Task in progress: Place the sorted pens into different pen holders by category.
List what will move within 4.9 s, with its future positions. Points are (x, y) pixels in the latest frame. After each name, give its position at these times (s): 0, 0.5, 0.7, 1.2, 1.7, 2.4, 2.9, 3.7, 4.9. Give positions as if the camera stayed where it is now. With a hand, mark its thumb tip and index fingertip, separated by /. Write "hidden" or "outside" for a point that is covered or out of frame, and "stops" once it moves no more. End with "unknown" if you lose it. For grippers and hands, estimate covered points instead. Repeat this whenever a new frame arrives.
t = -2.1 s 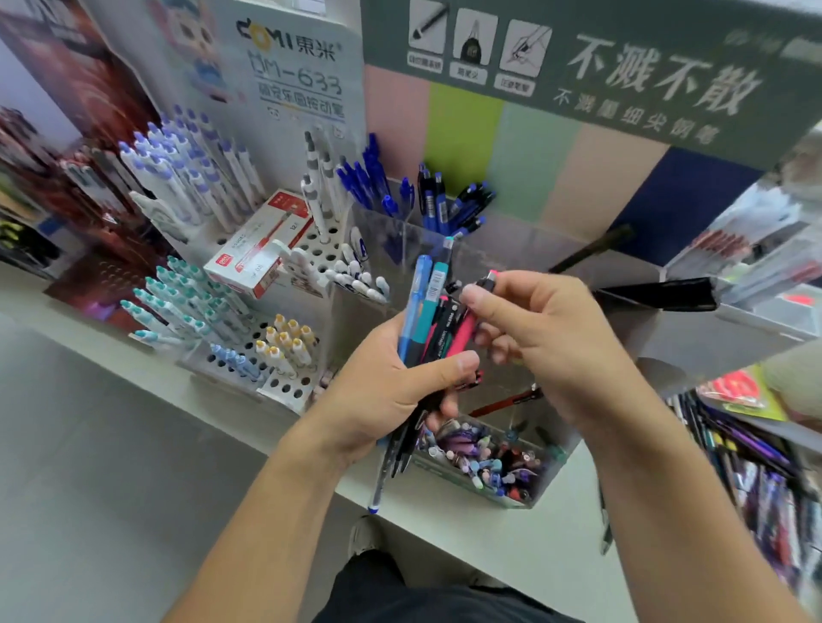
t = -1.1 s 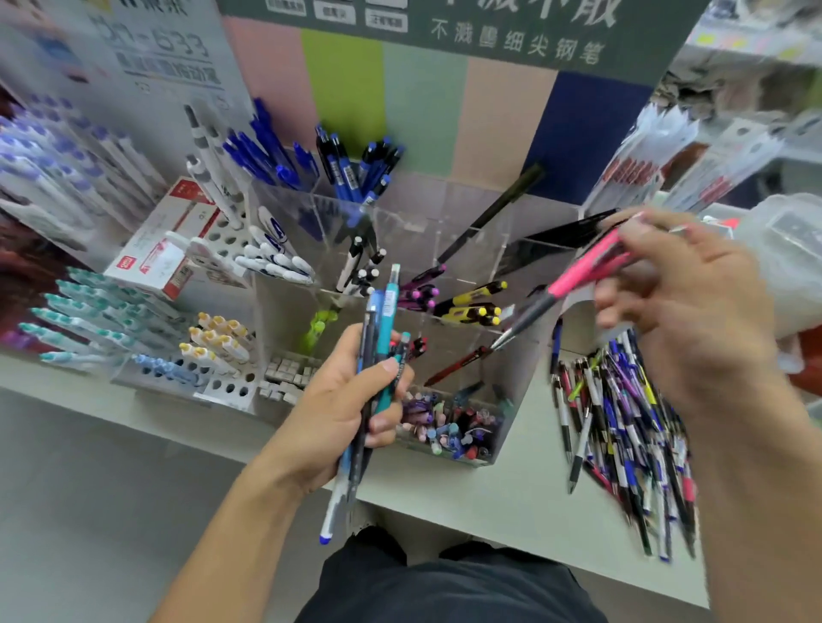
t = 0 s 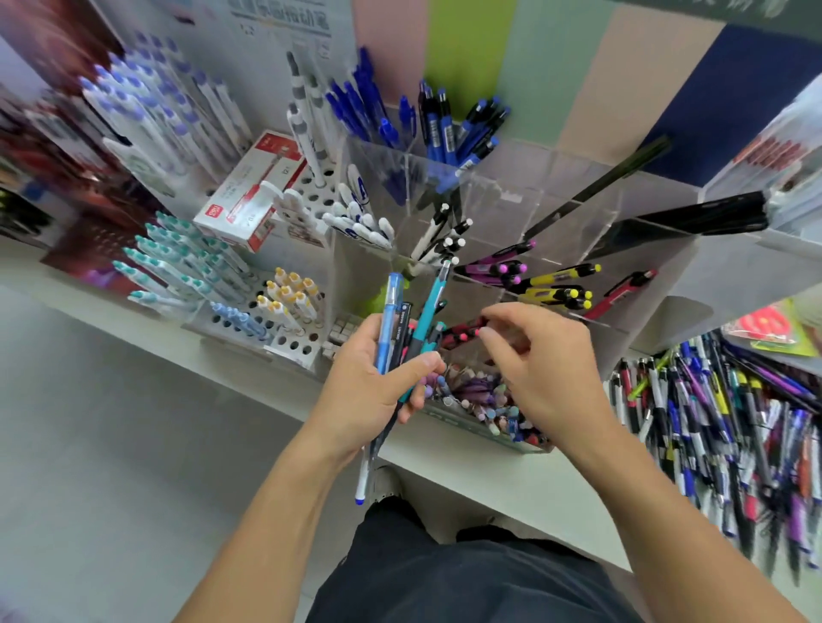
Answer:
pair of teal pens: (424, 324) (477, 355) (475, 364) (517, 360) (424, 315) stops
light blue pen: (387, 331) (433, 328) (431, 336) (427, 349) (324, 364) (480, 350) (599, 344) (543, 382) (543, 382)
pink pen with black grip: hidden (439, 411) (441, 398) (445, 369) (349, 371) (424, 358) (476, 349) (483, 356) (570, 256)
white pen with blue clip: (367, 443) (422, 461) (410, 465) (391, 466) (322, 445) (405, 423) (456, 409) (466, 378) (406, 334)
slim black pen: (397, 360) (438, 371) (434, 375) (423, 393) (331, 387) (424, 349) (452, 358) (462, 339) (397, 314)
left hand: (437, 355)/(423, 332) (477, 348)/(476, 341) (475, 363)/(472, 343) (467, 377)/(456, 366) (356, 356)/(377, 337) (465, 313)/(474, 313) (487, 334)/(509, 319) (506, 320)/(521, 319) (422, 281)/(443, 276)
right hand: (482, 328)/(479, 315) (504, 306)/(496, 322) (496, 329)/(486, 326) (546, 341)/(532, 313) (426, 297)/(426, 275) (536, 288)/(531, 285) (614, 350)/(615, 328) (592, 338)/(585, 326) (630, 258)/(642, 240)

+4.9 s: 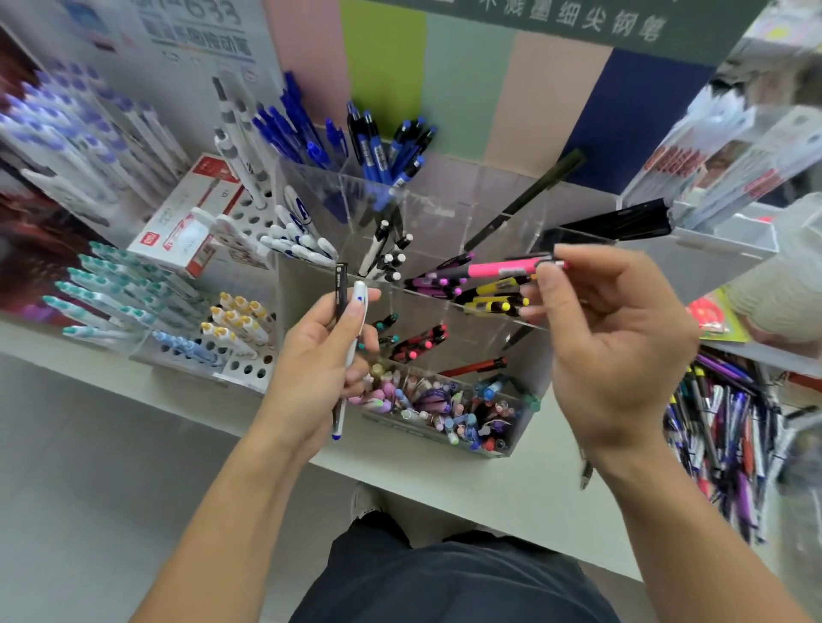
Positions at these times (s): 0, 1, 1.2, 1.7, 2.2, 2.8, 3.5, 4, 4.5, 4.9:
pink pen with black grip: (495, 270) (539, 227) (563, 246) (564, 300) (542, 315) stops
white pen with blue clip: (349, 353) (358, 358) (386, 360) (401, 357) (436, 359) (478, 162) (302, 239) (302, 239) (302, 239) hidden
slim black pen: (339, 334) (356, 343) (380, 338) (383, 340) (415, 340) (339, 307) (350, 280) (709, 163) (590, 213) (589, 197)
black capped pen: (610, 226) (610, 226) (610, 226) (610, 226) (610, 226) (610, 226) (610, 226) (610, 226) (509, 173) (487, 166)
left hand: (361, 300)/(383, 293) (364, 335)/(373, 321) (394, 331)/(399, 317) (415, 330)/(416, 312) (447, 339)/(456, 318) (322, 314)/(353, 315) (307, 304)/(297, 287) (484, 279)/(491, 267) (540, 203)/(491, 178) (449, 180)/(436, 155)
right hand: (548, 269)/(558, 252) (609, 195)/(620, 188) (643, 224)/(653, 212) (612, 271)/(617, 244) (579, 289)/(573, 284) (528, 158)/(534, 123) (312, 229)/(308, 246) (770, 123)/(786, 104) (612, 183)/(609, 158) (555, 155)/(538, 152)

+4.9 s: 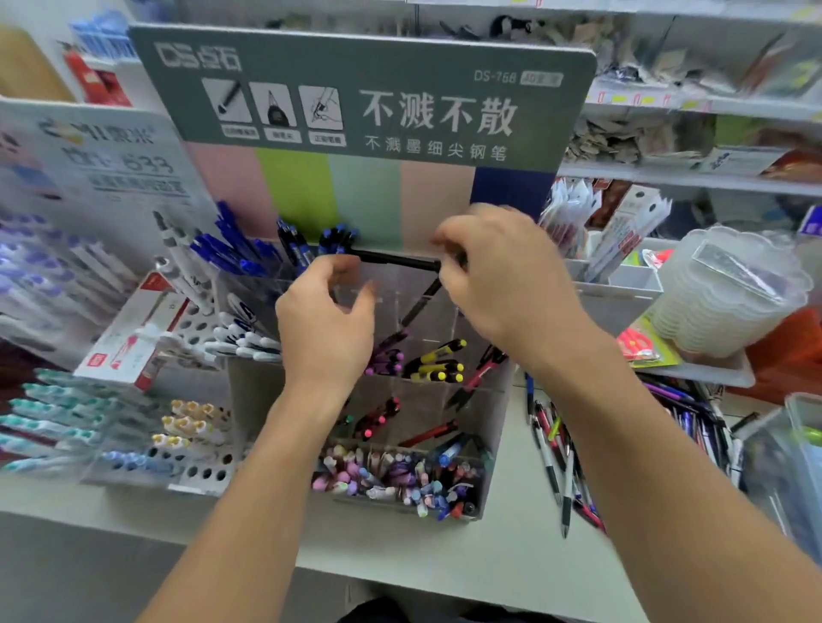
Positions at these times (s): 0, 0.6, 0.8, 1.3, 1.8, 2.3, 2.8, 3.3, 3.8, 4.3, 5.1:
slim black pen: (505, 262) (496, 242) (494, 235) (510, 268) (514, 266) (454, 265) hidden hidden hidden hidden hidden
black capped pen: (398, 261) (411, 231) (463, 299) (493, 280) (528, 272) (488, 276) stops
bunch of assorted pens: hidden hidden hidden hidden hidden (573, 444) (560, 450) (547, 468) (537, 465) (527, 454) (525, 439)
pink pen with black grip: (588, 514) (588, 514) (588, 514) (588, 514) (588, 514) (588, 514) (588, 514) (588, 514) (587, 515) (561, 514) (537, 513)
clear blue retractable pen: hidden hidden hidden hidden hidden hidden hidden hidden (579, 469) (579, 469) (562, 478)
left hand: (370, 275)/(357, 255) (384, 282)/(388, 233) (410, 272)/(399, 242) (469, 285)/(485, 242) (531, 273)/(541, 238) (582, 418)/(552, 397) (594, 449)/(527, 407) (568, 472)/(523, 424) (548, 518)/(510, 449) (566, 452)/(494, 420) (533, 439)/(513, 412)
right hand: (450, 249)/(438, 245) (438, 240)/(437, 244) (484, 202)/(478, 235) (500, 270)/(510, 272) (566, 290)/(558, 258) (616, 431)/(632, 415) (601, 444)/(625, 422) (600, 537)/(628, 531) (609, 533)/(619, 538) (582, 478)/(590, 479) (544, 516)/(560, 518)

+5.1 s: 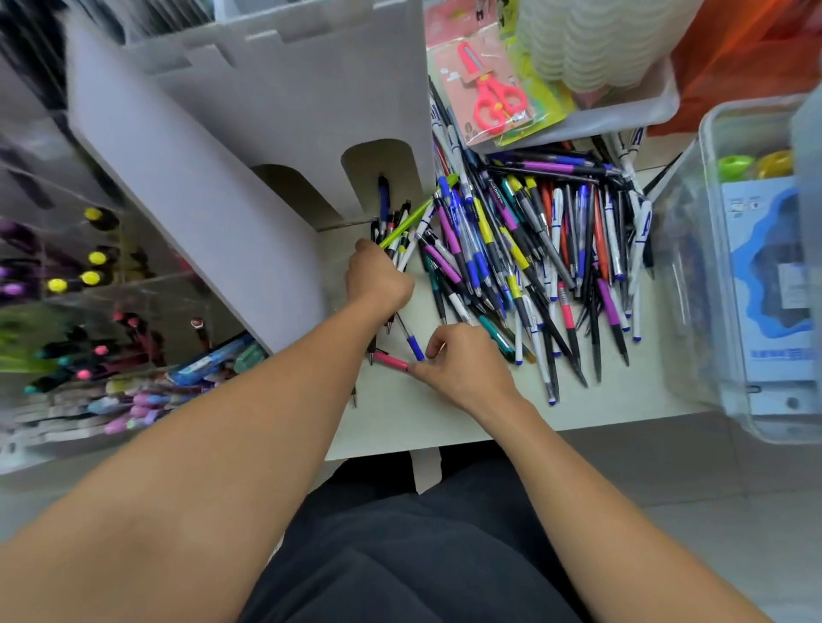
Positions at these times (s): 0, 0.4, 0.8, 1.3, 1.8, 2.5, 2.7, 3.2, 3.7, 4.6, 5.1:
bunch of assorted pens: (392, 283) (379, 290) (376, 305) (376, 319) (378, 329) (312, 308) (317, 300) (349, 279) (414, 238) (358, 221) (99, 325)
pink pen with black grip: (401, 365) (426, 340) (463, 316) (430, 333) stops
white pen with black grip: hidden (344, 374) (344, 374) (344, 374) (344, 374) (344, 374) (364, 368) (409, 305) (444, 267) (378, 246) (2, 467)
clear blue retractable pen: (402, 328) (380, 346) (371, 376) (337, 419) (335, 403) (245, 471) (258, 475) (323, 429) (370, 385) (460, 356) hidden
white pen with blue clip: hidden (411, 230) (400, 248) (401, 279) (377, 262) (331, 230) (328, 232) (345, 214) (381, 163) (309, 150) outside
white pen with blue clip: hidden hidden hidden hidden hidden hidden hidden hidden (442, 194) (379, 173) (134, 251)
left hand: (399, 280)/(373, 255) (387, 284)/(379, 268) (392, 314)/(384, 306) (396, 339)/(393, 322) (421, 329)/(417, 311) (346, 308)/(341, 278) (345, 299)/(332, 288) (376, 280)/(366, 262) (476, 238)/(479, 228) (410, 220)/(395, 214) (174, 359)/(150, 319)
right hand: (411, 365)/(430, 360) (434, 355)/(449, 364) (454, 322)/(474, 338) (420, 206)/(431, 194) (414, 211)/(392, 201) (345, 380)/(377, 368) (373, 373)/(389, 374) (409, 296)/(425, 321) (438, 269)/(453, 292) (473, 379)/(468, 382) (114, 206)/(167, 342)

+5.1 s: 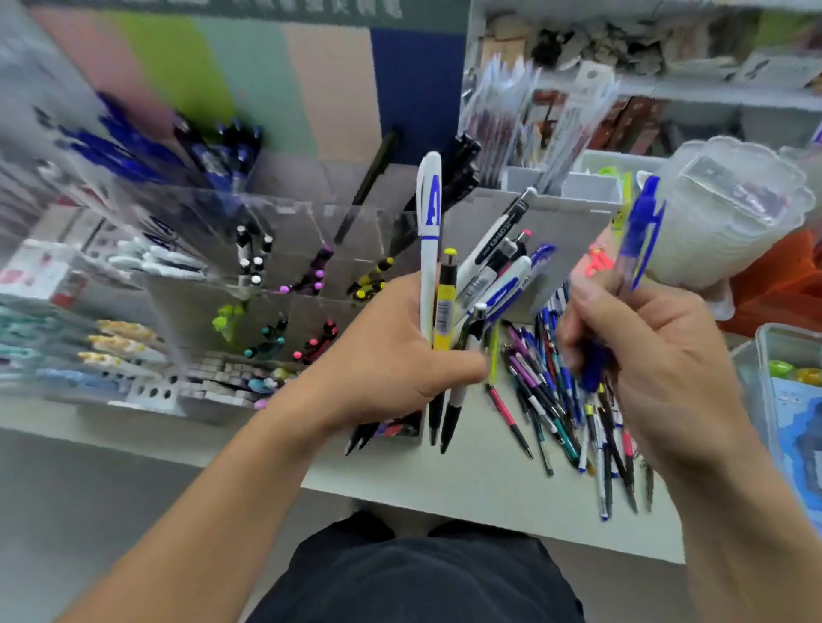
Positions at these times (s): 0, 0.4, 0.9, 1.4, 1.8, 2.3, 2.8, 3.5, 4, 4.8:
bunch of assorted pens: (443, 328) (251, 318) (205, 337) (148, 352) (146, 360) (153, 367) (143, 356) (139, 355) (98, 362) (92, 332)
white pen with black grip: (461, 379) (370, 380) (271, 380) (187, 381) (181, 386) (183, 382) (175, 370) (169, 373) (133, 377) (138, 349)
clear blue retractable pen: (623, 283) (275, 199) (286, 95) (185, 201) (154, 218) (188, 238) (203, 187) (171, 103) (174, 177) (146, 100)
white pen with blue clip: (429, 251) (236, 265) (223, 194) (129, 236) hidden hidden hidden hidden hidden hidden
white pen with blue clip: (495, 298) (377, 306) (249, 316) (139, 323) (124, 323) (153, 335) (145, 290) (92, 188) (145, 247) hidden
clear pen with blue cap: (514, 289) (399, 295) (275, 302) (169, 307) (174, 323) (187, 342) (162, 329) (160, 328) (127, 330) (121, 298)
pink pen and white pen pair: hidden hidden hidden hidden hidden hidden (148, 290) (139, 297) (98, 298) (89, 267)
left hand: (480, 360)/(482, 334) (278, 344)/(255, 294) (242, 347)/(235, 313) (184, 344)/(174, 332) (192, 350)/(164, 335) (180, 339)/(182, 339) (146, 327)/(190, 306) (157, 335)/(166, 327) (111, 340)/(130, 337) (123, 308)/(119, 318)
right hand: (576, 287)/(562, 347) (231, 221)/(224, 231) (263, 120)/(234, 134) (166, 221)/(187, 237) (114, 284)/(136, 273) (165, 280)/(183, 294) (179, 221)/(163, 220) (141, 108)/(124, 101) (130, 195)/(158, 216) (121, 104)/(147, 135)

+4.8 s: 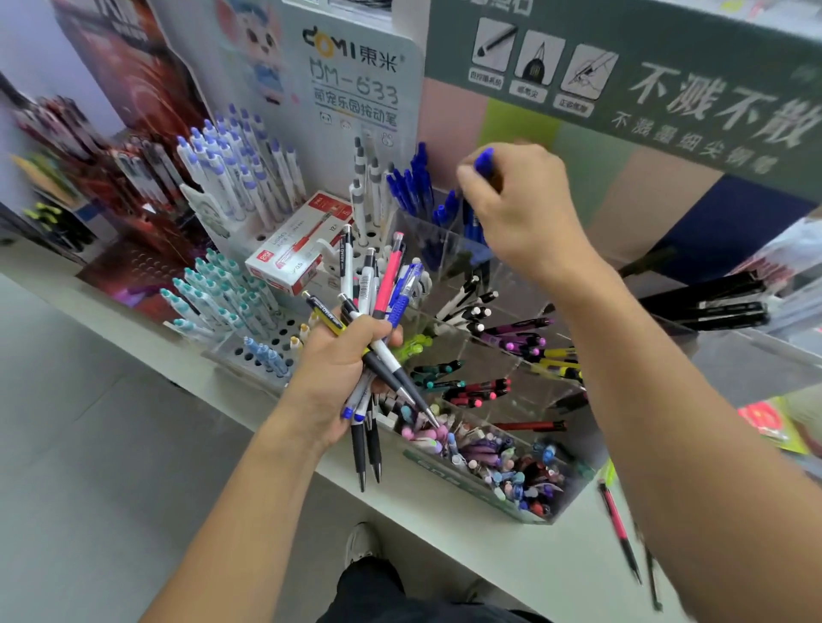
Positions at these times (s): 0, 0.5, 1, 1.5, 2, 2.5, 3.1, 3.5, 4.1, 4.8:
bunch of assorted pens: (363, 337) (372, 346) (473, 381) (492, 395) (490, 405) (425, 395) (374, 375) (402, 382) (439, 379) (405, 370)
white pen with black grip: (389, 362) (395, 384) (488, 408) (510, 424) (510, 443) (453, 422) (394, 415) (416, 418) (446, 416) (414, 403)
clear blue retractable pen: (483, 167) (442, 201) stops
clear pen with blue cap: (392, 315) (404, 330) (605, 351) (572, 447) stops
white pen with blue clip: hidden hidden (500, 368) (520, 389) (518, 406) (575, 343) (424, 260) (437, 275) stops
pink pen and white pen pair: (383, 283) (396, 293) (502, 334) (523, 356) (528, 367) (450, 344) (398, 328) (436, 340) (488, 340) (473, 317)
left hand: (387, 323)/(395, 334) (392, 343)/(401, 337) (509, 377)/(507, 388) (516, 393)/(535, 412) (526, 412)/(538, 422) (462, 396)/(461, 398) (418, 372)/(407, 365) (435, 384)/(457, 372) (475, 388)/(470, 379) (448, 362)/(460, 328)
right hand: (466, 166)/(463, 190) (435, 145)/(476, 195) (686, 312)/(688, 319) (581, 455)/(579, 446) (538, 371)/(537, 384) (625, 292)/(609, 291) (425, 251)/(429, 242) (425, 297)/(436, 312) (488, 321)/(487, 314) (482, 290)/(477, 278)

